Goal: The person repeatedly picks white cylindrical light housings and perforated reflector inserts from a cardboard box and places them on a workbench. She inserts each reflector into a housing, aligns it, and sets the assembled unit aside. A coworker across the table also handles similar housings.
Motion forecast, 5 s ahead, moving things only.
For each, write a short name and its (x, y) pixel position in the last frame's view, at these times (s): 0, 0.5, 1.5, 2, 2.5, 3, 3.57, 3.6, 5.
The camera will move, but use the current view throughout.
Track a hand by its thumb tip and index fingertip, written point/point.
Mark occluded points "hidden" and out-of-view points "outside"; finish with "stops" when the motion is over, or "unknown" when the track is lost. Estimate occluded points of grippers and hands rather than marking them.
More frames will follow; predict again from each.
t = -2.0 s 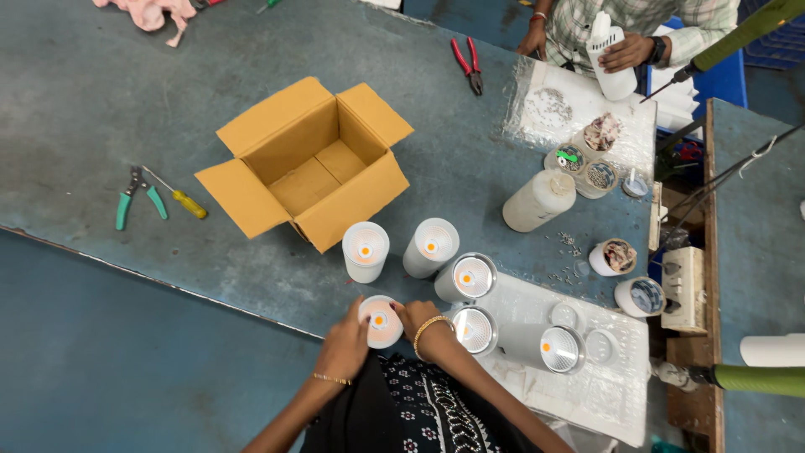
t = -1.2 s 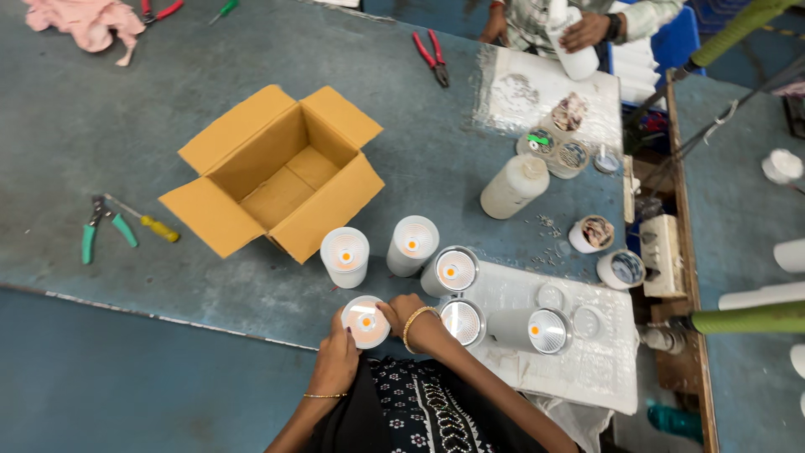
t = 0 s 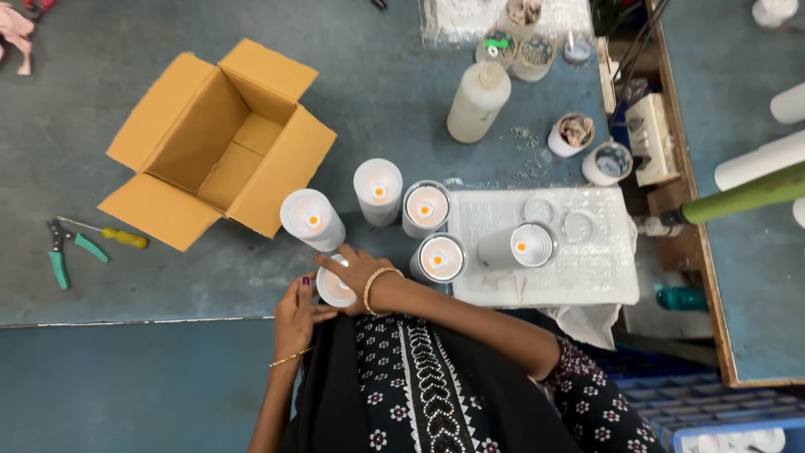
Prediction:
white cylindrical light housing: (337, 283) (405, 247) (423, 108) stops
white cylindrical light housing: (438, 259) (438, 259) (443, 260) (397, 265) (398, 261) (397, 260) (399, 258) (399, 259) (405, 256)
round trim ring with clear lens: (579, 226) (579, 226) (578, 227) (578, 227) (477, 225) (408, 254) stops
left hand: (305, 282)/(317, 277) (310, 292)/(320, 291) (451, 290)/(434, 240) (403, 293)/(386, 244) (418, 284)/(400, 235) (427, 283)/(409, 230) (431, 279)/(410, 228) stops
right hand: (347, 317)/(315, 256) (428, 251)/(427, 182) (457, 138)/(473, 83) (554, 234)/(600, 194) (479, 255)/(489, 196) (420, 278)/(413, 225) (413, 271)/(422, 219) (415, 271)/(420, 218) (424, 271)/(416, 218)

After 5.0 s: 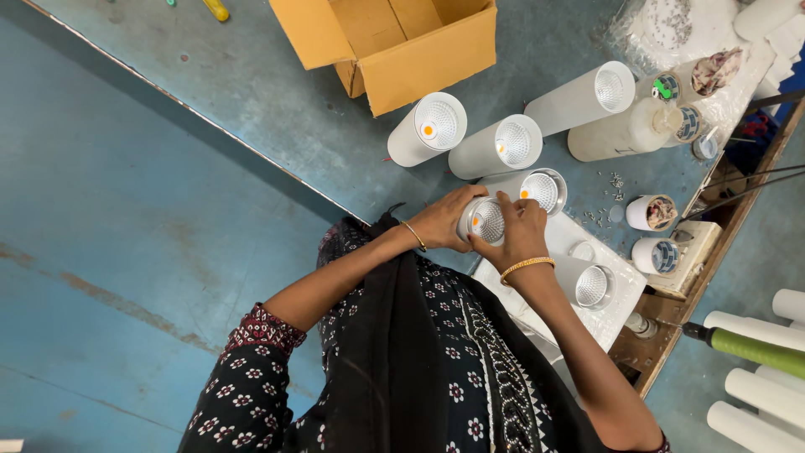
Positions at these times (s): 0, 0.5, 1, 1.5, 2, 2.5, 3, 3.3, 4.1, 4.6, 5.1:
left hand: (469, 248)/(484, 195) (473, 250)/(487, 196) (475, 252)/(487, 195) (474, 251)/(486, 197) (471, 251)/(485, 197) (474, 252)/(486, 193) (474, 251)/(486, 197) (472, 251)/(486, 197) (516, 283)/(533, 201) (470, 239)/(466, 202) (461, 205)/(446, 203)
right hand: (472, 242)/(499, 193) (469, 230)/(507, 202) (485, 253)/(488, 195) (469, 239)/(512, 207) (473, 244)/(505, 197) (480, 253)/(491, 192) (475, 235)/(513, 206) (478, 248)/(502, 203) (559, 245)/(557, 229) (513, 223)/(515, 212) (485, 233)/(487, 216)

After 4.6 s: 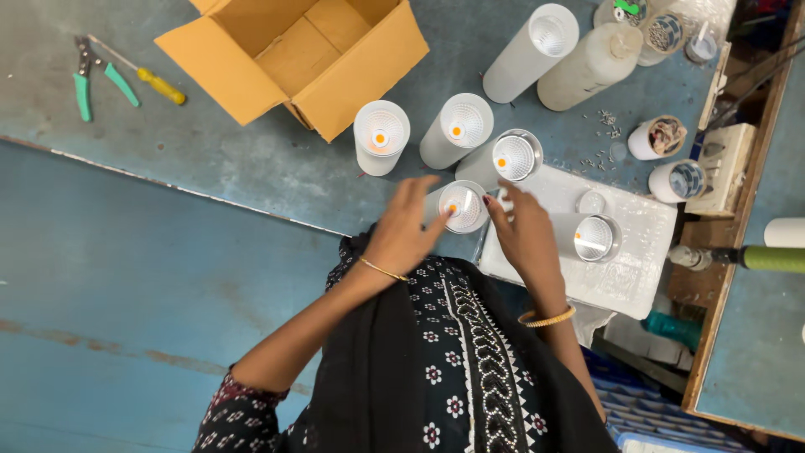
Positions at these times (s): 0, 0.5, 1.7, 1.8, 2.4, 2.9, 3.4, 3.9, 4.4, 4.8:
left hand: (452, 224)/(439, 190) (446, 192)/(433, 195) (451, 239)/(454, 178) (452, 238)/(454, 178) (457, 238)/(458, 180) (458, 239)/(458, 180) (451, 237)/(453, 179) (450, 233)/(451, 175) stops
right hand: (490, 196)/(492, 184) (473, 213)/(473, 196) (451, 236)/(460, 176) (455, 238)/(457, 177) (444, 224)/(475, 184) (443, 222)/(474, 182) (464, 234)/(442, 184) (437, 206)/(467, 162) (449, 227)/(451, 175) (442, 206)/(469, 154)

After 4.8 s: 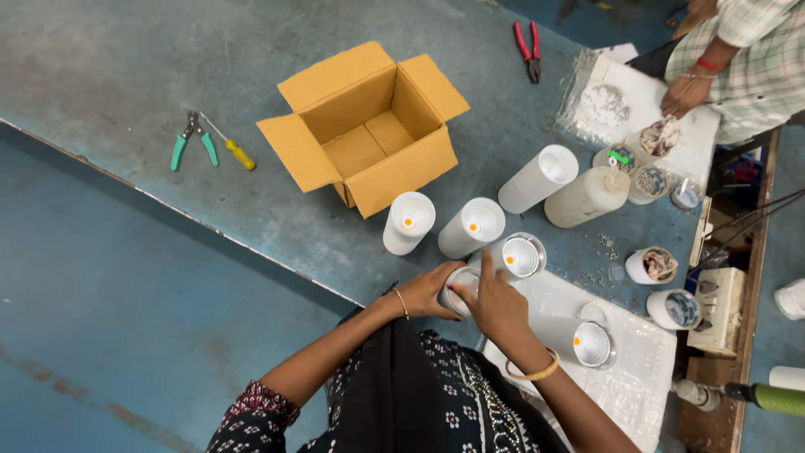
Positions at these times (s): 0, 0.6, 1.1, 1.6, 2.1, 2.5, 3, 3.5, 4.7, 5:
white cylindrical light housing: (458, 291) (458, 288) (457, 289) (462, 294) (463, 302) (463, 307) (467, 304) (469, 301) (465, 299) (459, 299)
round trim ring with clear lens: (463, 288) (463, 286) (461, 288) (465, 294) (466, 302) (466, 306) (470, 304) (472, 300) (468, 298) (461, 299)
left hand: (457, 321)/(465, 266) (458, 319)/(465, 265) (454, 320)/(462, 267) (453, 301)/(458, 268) (459, 286)/(449, 279) (455, 289)/(444, 287) (457, 289)/(456, 281) (475, 291)/(464, 275) (483, 289)/(472, 279) (472, 275)/(472, 282)
right hand: (452, 295)/(482, 253) (449, 286)/(486, 261) (446, 302)/(472, 264) (472, 287)/(484, 279) (464, 310)/(470, 292) (480, 321)/(482, 296) (489, 315)/(484, 294) (471, 314)/(477, 286) (454, 315)/(470, 285) (477, 314)/(475, 290)

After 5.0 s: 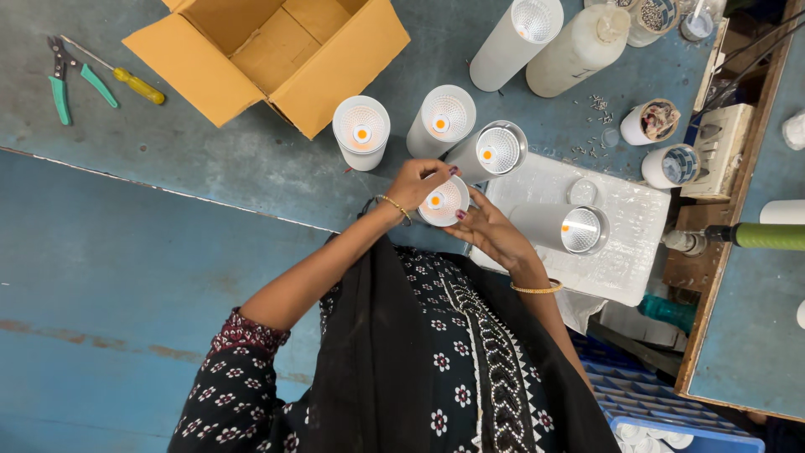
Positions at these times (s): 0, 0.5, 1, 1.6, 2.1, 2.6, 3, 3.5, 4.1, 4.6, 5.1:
white cylindrical light housing: (440, 201) (429, 198) (422, 199) (424, 204) (427, 203) (427, 205) (430, 201) (428, 200) (419, 204) stops
round trim ring with clear lens: (443, 200) (430, 196) (423, 197) (427, 203) (429, 202) (428, 204) (433, 199) (431, 198) (421, 202) stops
left hand: (451, 173)/(453, 180) (436, 171)/(448, 174) (432, 181)/(424, 165) (419, 179)/(404, 181) (425, 181)/(409, 182) (411, 201)/(408, 180) (431, 178)/(422, 176) (451, 193)/(427, 174) (436, 184)/(430, 180) (424, 178)/(426, 178) (411, 182)/(426, 179)
right hand: (461, 215)/(457, 187) (451, 199)/(442, 183) (436, 205)/(429, 188) (427, 214)/(438, 190) (432, 216)/(433, 188) (449, 213)/(442, 186) (432, 220)/(435, 184) (417, 231)/(425, 192) (427, 226)/(429, 189) (435, 222)/(437, 182) (439, 215)/(429, 189)

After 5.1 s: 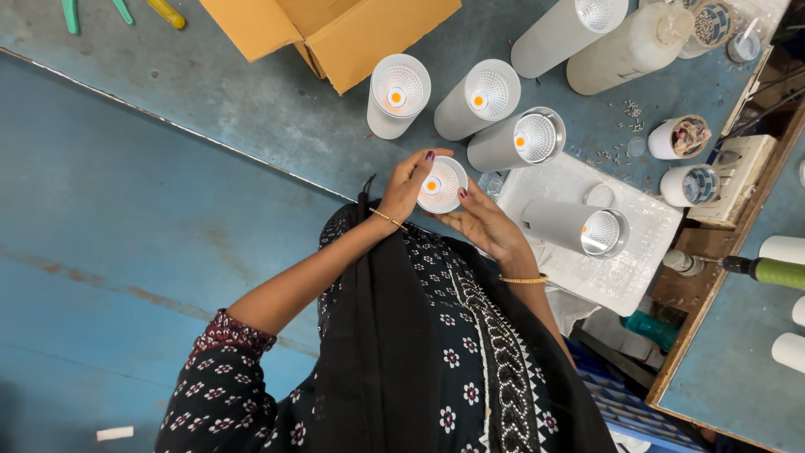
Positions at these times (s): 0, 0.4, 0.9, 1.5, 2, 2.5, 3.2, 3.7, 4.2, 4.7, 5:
left hand: (433, 157)/(448, 158) (453, 171)/(443, 161) (457, 168)/(448, 167) (453, 171)/(451, 168) (440, 166)/(450, 165) (441, 167)/(450, 165) (447, 163)/(458, 164) (470, 181)/(458, 164) (470, 191)/(452, 169) (467, 176)/(462, 172) (459, 192)/(446, 158)
right hand: (455, 196)/(448, 168) (435, 213)/(444, 167) (438, 218)/(442, 174) (450, 210)/(449, 174) (455, 199)/(447, 175) (460, 200)/(450, 176) (462, 199)/(454, 175) (444, 209)/(446, 176) (438, 215)/(445, 184) (454, 208)/(458, 175) (445, 203)/(444, 188)

